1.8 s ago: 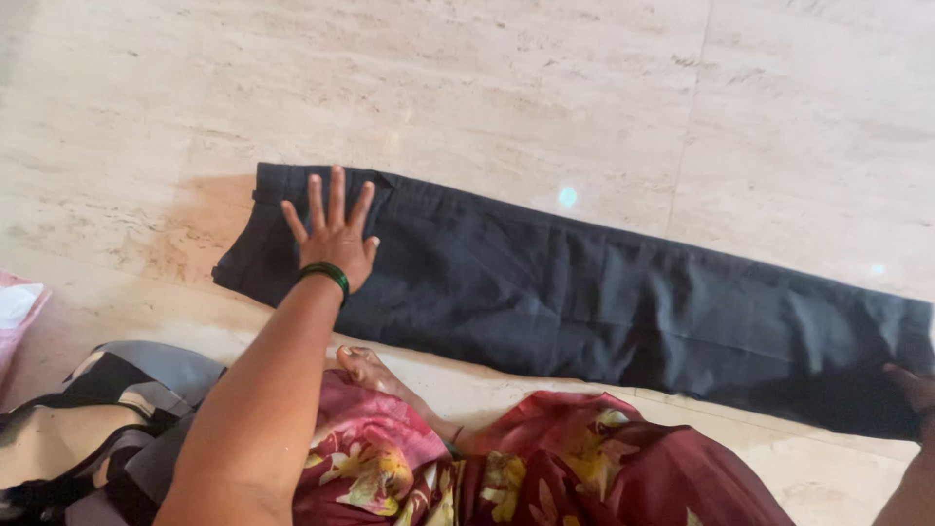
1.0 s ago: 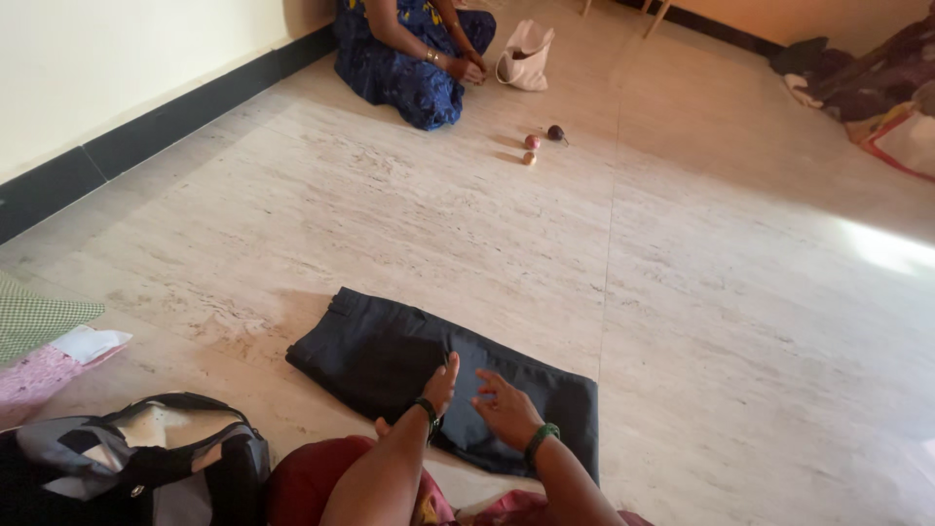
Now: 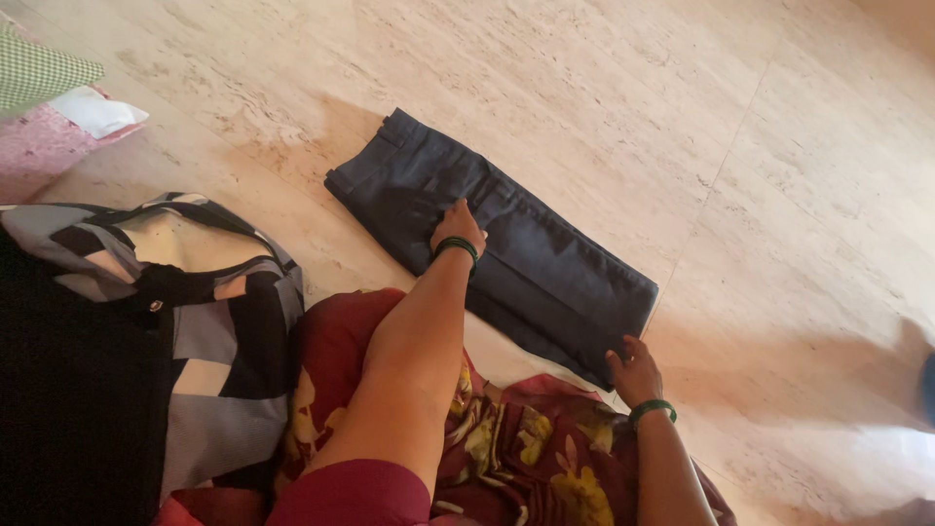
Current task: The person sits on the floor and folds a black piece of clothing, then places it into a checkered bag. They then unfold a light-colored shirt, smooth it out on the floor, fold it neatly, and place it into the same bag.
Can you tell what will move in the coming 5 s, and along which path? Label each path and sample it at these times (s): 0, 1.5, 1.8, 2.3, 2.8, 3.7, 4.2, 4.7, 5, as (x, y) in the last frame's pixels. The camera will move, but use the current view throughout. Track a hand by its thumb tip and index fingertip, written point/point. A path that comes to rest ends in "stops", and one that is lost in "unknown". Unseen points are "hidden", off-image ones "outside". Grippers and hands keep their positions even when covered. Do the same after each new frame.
black trousers: (497, 251) (517, 263) (590, 293) (608, 283) (611, 286) (574, 289) (573, 290) (544, 264) (541, 235)
left hand: (483, 234)/(458, 202) (432, 226)/(411, 182) (518, 259)/(513, 207) (508, 231)/(515, 200) (597, 297)/(615, 265) (596, 260)/(602, 218) (562, 339)/(593, 269) (563, 183)/(554, 190) (518, 196)/(493, 195)
right hand: (609, 354)/(628, 339) (635, 338)/(644, 342) (698, 342)/(727, 339) (588, 310)/(603, 277) (615, 299)/(627, 271) (718, 344)/(732, 365) (705, 353)/(702, 363) (617, 240)/(630, 237) (516, 258)/(526, 238)

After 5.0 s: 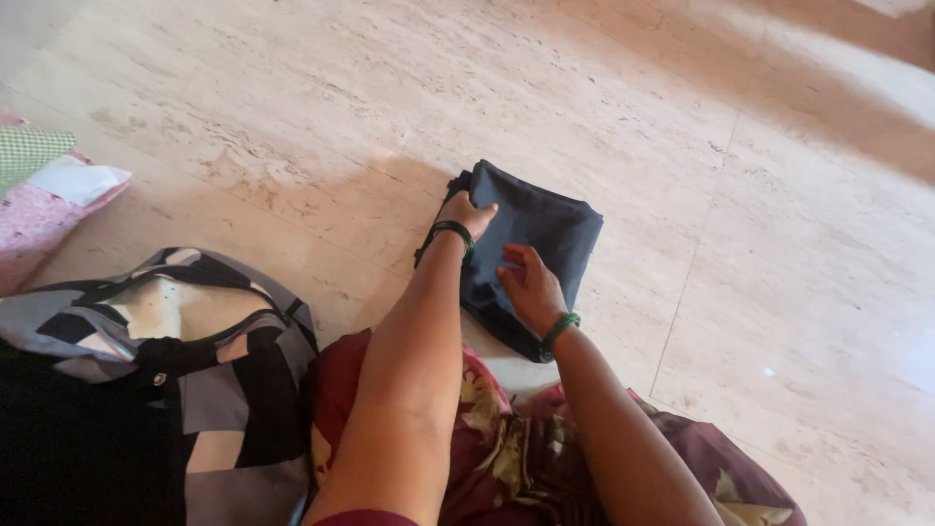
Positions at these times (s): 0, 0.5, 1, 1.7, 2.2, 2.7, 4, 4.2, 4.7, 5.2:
black trousers: (523, 241) (525, 246) (590, 278) (603, 274) (611, 268) (600, 274) (696, 323) (613, 303) outside outside
left hand: (495, 203)/(470, 204) (471, 215)/(447, 189) (522, 257)/(489, 223) (518, 250)/(499, 224) (579, 280)/(580, 245) (553, 313)/(496, 281) outside/(693, 439) outside/(258, 417) unknown
right hand: (500, 270)/(507, 248) (497, 350)/(497, 296) (659, 353)/(629, 312) (564, 347)/(565, 310) (559, 328)/(566, 294) (556, 344)/(564, 305) (707, 412)/(726, 357) (662, 394)/(639, 330) outside unknown

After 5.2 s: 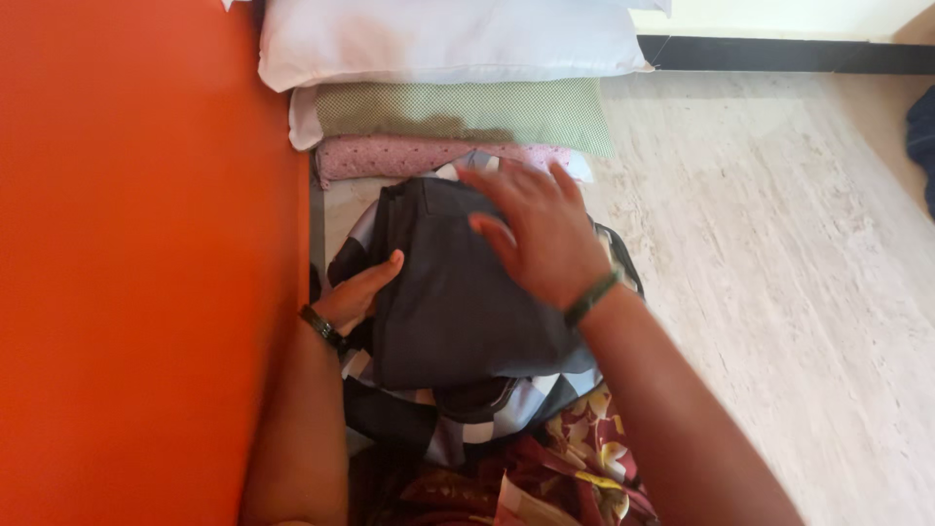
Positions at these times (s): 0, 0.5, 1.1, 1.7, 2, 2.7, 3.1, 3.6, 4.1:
black trousers: (470, 285) (476, 279) (506, 236) stops
light grey printed T-shirt: hidden hidden hidden hidden hidden outside outside (840, 519) (801, 515)
left hand: (399, 256)/(422, 269) (411, 251)/(370, 208) (499, 246)/(488, 195) (580, 273)/(578, 211) (722, 410)/(754, 360) (717, 515)/(727, 492) (731, 474)/(719, 451) (763, 465)/(779, 434) (765, 452)/(801, 430)
right hand: (480, 219)/(471, 159) (594, 302)/(590, 277) (518, 382)/(517, 357) (626, 473)/(632, 432) outside outside outside outside outside

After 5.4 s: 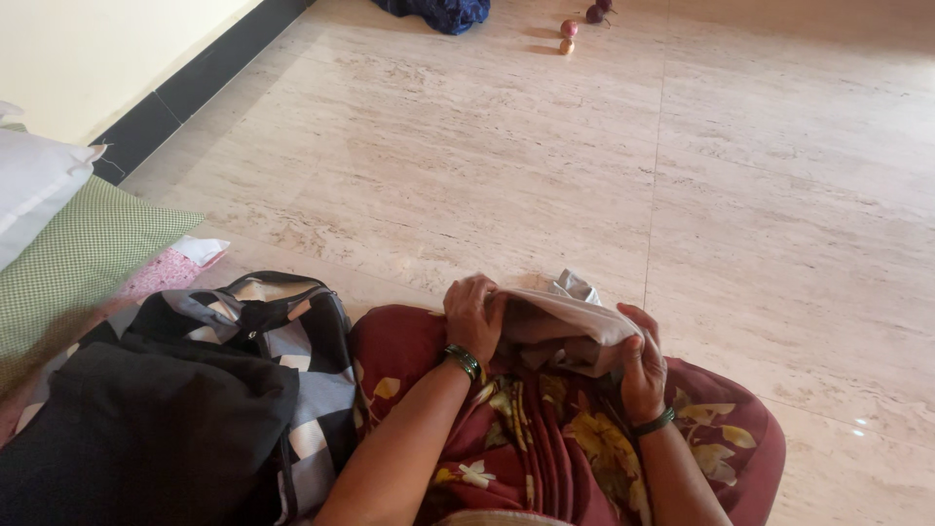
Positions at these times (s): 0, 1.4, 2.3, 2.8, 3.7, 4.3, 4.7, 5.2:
light grey printed T-shirt: (562, 324) (531, 320) (546, 316) (568, 317) (590, 308) (606, 302) (583, 328) (623, 316)
left hand: (502, 295)/(494, 290) (460, 288)/(460, 272) (448, 282)/(444, 257) (447, 280)/(433, 254) (446, 259)/(439, 252) (592, 308)/(582, 242) (541, 296)/(528, 269) (517, 313)/(527, 299)
right hand: (633, 339)/(616, 320) (564, 362)/(576, 339) (660, 338)/(661, 308) (718, 312)/(713, 309) (758, 305)/(753, 294) (574, 307)/(576, 294) (638, 299)/(614, 286) (681, 305)/(692, 269)

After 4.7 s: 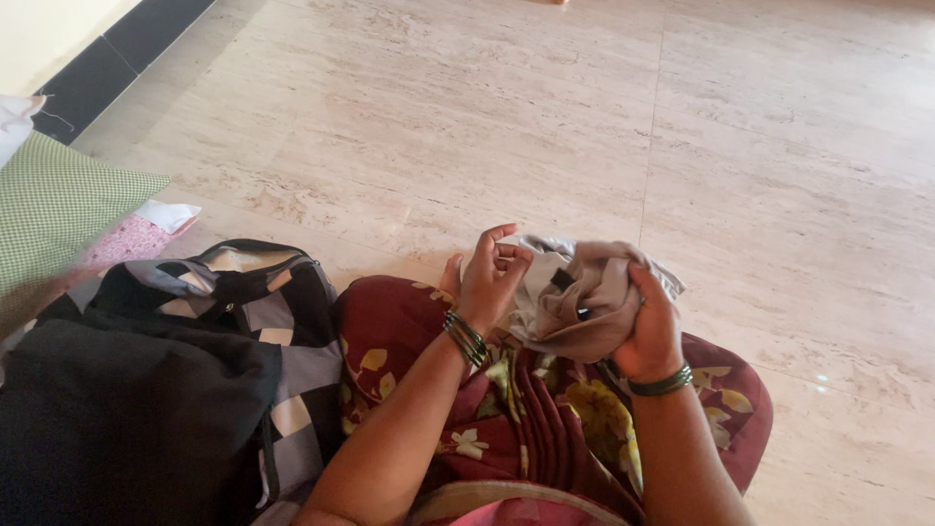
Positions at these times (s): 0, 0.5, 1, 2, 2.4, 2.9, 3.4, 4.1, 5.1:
light grey printed T-shirt: (577, 295) (620, 282) (650, 279) (578, 326) (654, 134) (622, 235) (554, 312) (560, 327) (548, 329)
left hand: (534, 261)/(520, 234) (508, 280)/(518, 264) (494, 261)/(497, 244) (439, 206)/(409, 236) (366, 149)/(389, 77) (402, 186)/(426, 190) (503, 267)/(492, 277) (518, 337)/(525, 297) (496, 302)/(482, 284)
right hand: (636, 264)/(611, 251) (684, 270)/(697, 232) (844, 285)/(826, 257) (777, 241)/(773, 245) outside (906, 131)/(869, 128) (623, 232)/(618, 230) (518, 365)/(527, 340) (542, 377)/(535, 356)

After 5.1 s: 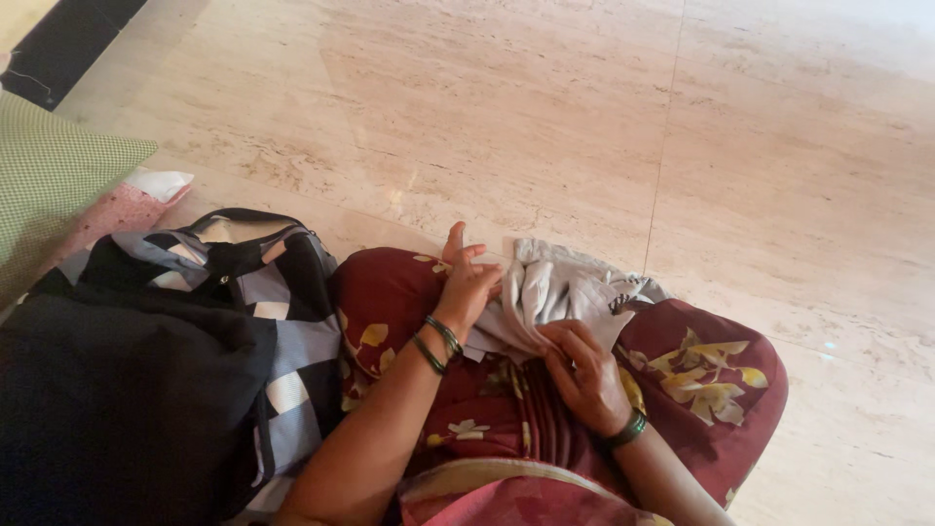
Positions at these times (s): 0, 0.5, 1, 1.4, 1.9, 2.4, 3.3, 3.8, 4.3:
light grey printed T-shirt: (555, 300) (550, 316) (543, 281) (540, 333) (548, 254) (575, 267) (532, 250) (506, 256) (455, 245)
left hand: (501, 270)/(487, 252) (524, 288)/(528, 282) (455, 176)/(459, 158) (571, 291)/(584, 256) (512, 153)/(518, 130) (568, 196)/(597, 160) (467, 169)/(486, 135) (429, 181)/(443, 152) (553, 305)/(565, 251)
right hand: (547, 349)/(541, 328) (566, 384)/(545, 368) (630, 308)/(627, 287) (602, 291)/(599, 265) (597, 299)/(616, 273) (602, 288)/(595, 267) (614, 284)/(630, 282) (622, 293)/(632, 279) (575, 291)/(575, 284)

